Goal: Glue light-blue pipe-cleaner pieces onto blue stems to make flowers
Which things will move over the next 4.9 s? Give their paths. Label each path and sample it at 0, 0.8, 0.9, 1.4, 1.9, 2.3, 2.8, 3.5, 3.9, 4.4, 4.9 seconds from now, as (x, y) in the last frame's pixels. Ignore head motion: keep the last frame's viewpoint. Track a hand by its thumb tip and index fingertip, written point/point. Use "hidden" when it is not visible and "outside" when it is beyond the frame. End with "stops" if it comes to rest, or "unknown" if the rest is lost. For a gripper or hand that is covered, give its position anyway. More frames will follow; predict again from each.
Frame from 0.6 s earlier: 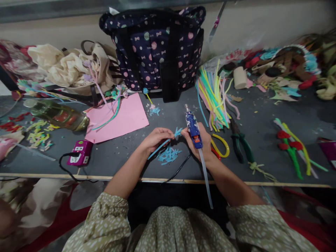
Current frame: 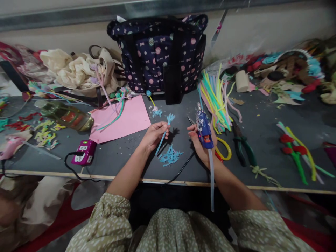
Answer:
blue hot glue gun: (204, 128) (191, 131) (190, 131) (189, 131) (188, 132) (187, 133) (188, 133) (187, 134) (187, 134) (186, 134) (184, 135)
right hand: (190, 132)/(193, 130) (182, 138)/(182, 135) (182, 138)/(183, 135) (182, 137)/(184, 136) (181, 140)/(183, 140) (180, 140)/(184, 140) (179, 140)/(182, 138) (179, 141)/(184, 139) stops

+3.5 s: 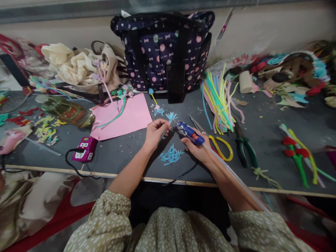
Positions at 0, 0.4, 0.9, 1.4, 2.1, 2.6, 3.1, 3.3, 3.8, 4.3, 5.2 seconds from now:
blue hot glue gun: (189, 133) (189, 133) (189, 134) (186, 134) (183, 135) (172, 142) (186, 133) (200, 126) (200, 126) (201, 126) (197, 127)
light-blue pipe-cleaner flower with stem: (167, 126) (168, 126) (168, 126) (168, 126) (158, 123) (152, 121) (157, 123) (164, 129) (170, 136) (171, 138) (172, 140)
left hand: (170, 124)/(169, 125) (170, 124)/(169, 125) (171, 124)/(169, 125) (170, 124)/(169, 125) (161, 117)/(159, 120) (153, 114)/(152, 118) (159, 117)/(158, 120) (168, 123)/(166, 125) (175, 133)/(174, 134) (176, 134)/(175, 136) (177, 137)/(177, 139)
right hand: (181, 140)/(186, 138) (181, 140)/(186, 138) (181, 140)/(187, 140) (179, 141)/(186, 140) (180, 141)/(184, 141) (177, 146)/(175, 145) (181, 139)/(183, 137) (190, 131)/(191, 130) stops

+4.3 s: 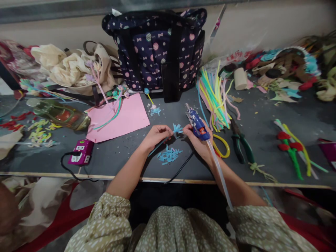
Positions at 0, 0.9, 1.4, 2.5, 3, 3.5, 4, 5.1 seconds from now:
blue hot glue gun: (197, 125) (193, 126) (192, 127) (192, 127) (198, 126) (195, 127) (196, 128) (187, 128)
light-blue pipe-cleaner flower with stem: (168, 137) (169, 139) (169, 140) (170, 138) (166, 130) (163, 126) (150, 120) (150, 120)
left hand: (173, 133)/(172, 135) (174, 137)/(174, 139) (174, 138)/(173, 139) (175, 135)/(174, 137) (168, 125)/(167, 127) (164, 124)/(162, 125) (150, 117)/(152, 120) (150, 115)/(150, 116)
right hand: (187, 129)/(188, 129) (185, 131)/(189, 130) (184, 132)/(188, 131) (183, 131)/(187, 128) (186, 131)/(189, 129) (185, 132)/(188, 130) (185, 133)/(187, 130) (181, 133)/(185, 131)

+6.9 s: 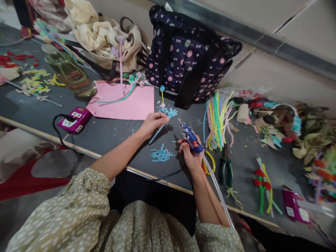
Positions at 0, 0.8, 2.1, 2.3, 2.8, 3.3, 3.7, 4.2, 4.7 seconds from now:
blue hot glue gun: (191, 138) (188, 140) (185, 142) (185, 142) (184, 142) (184, 141) (190, 137) (180, 136) (184, 135)
right hand: (182, 142)/(185, 141) (178, 143)/(182, 144) (176, 143)/(183, 146) (176, 143)/(183, 146) (176, 143)/(183, 146) (175, 143)/(182, 146) (181, 139)/(186, 142) (178, 143)/(179, 139) (179, 141)/(182, 138)

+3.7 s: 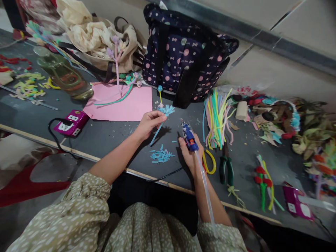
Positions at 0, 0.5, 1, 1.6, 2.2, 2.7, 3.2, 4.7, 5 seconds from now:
blue hot glue gun: (189, 137) (180, 136) (183, 135) (197, 135) (196, 136) (192, 136) stops
light-blue pipe-cleaner flower with stem: (162, 122) (160, 121) (160, 122) (166, 135) (167, 139) (168, 140) stops
short light-blue pipe-cleaner piece: hidden hidden hidden (186, 135) (183, 136) (180, 138) stops
left hand: (167, 118)/(164, 120) (165, 116)/(162, 117) (165, 117)/(163, 118) (172, 132)/(169, 134) (172, 138)/(172, 140) (172, 140)/(172, 141) (172, 141)/(172, 143) stops
right hand: (181, 139)/(185, 142) (178, 144)/(179, 139) (178, 141)/(181, 138) (188, 137)/(189, 135) (186, 139)/(190, 133) (183, 140)/(188, 134) stops

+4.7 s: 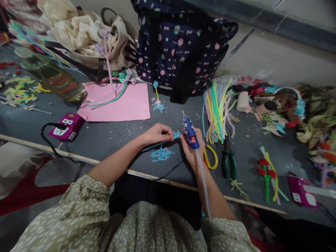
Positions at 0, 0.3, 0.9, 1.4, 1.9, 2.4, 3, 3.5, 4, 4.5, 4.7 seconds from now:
blue hot glue gun: (190, 132) (190, 132) (199, 133) (195, 133) (192, 134) (190, 134) (194, 132) (197, 133) (196, 132) (195, 133) (193, 132)
light-blue pipe-cleaner flower with stem: (167, 140) (167, 140) (166, 131) (161, 120) (159, 117) (160, 120) (167, 134) (169, 138) stops
left hand: (172, 139)/(172, 141) (172, 140)/(172, 141) (172, 127)/(169, 128) (167, 116)/(163, 119) (165, 115)/(163, 116) (165, 117)/(165, 117) (174, 133)/(173, 135) (176, 138)/(176, 141) (178, 135)/(175, 138) (177, 136)/(173, 138) (176, 138)/(174, 139)

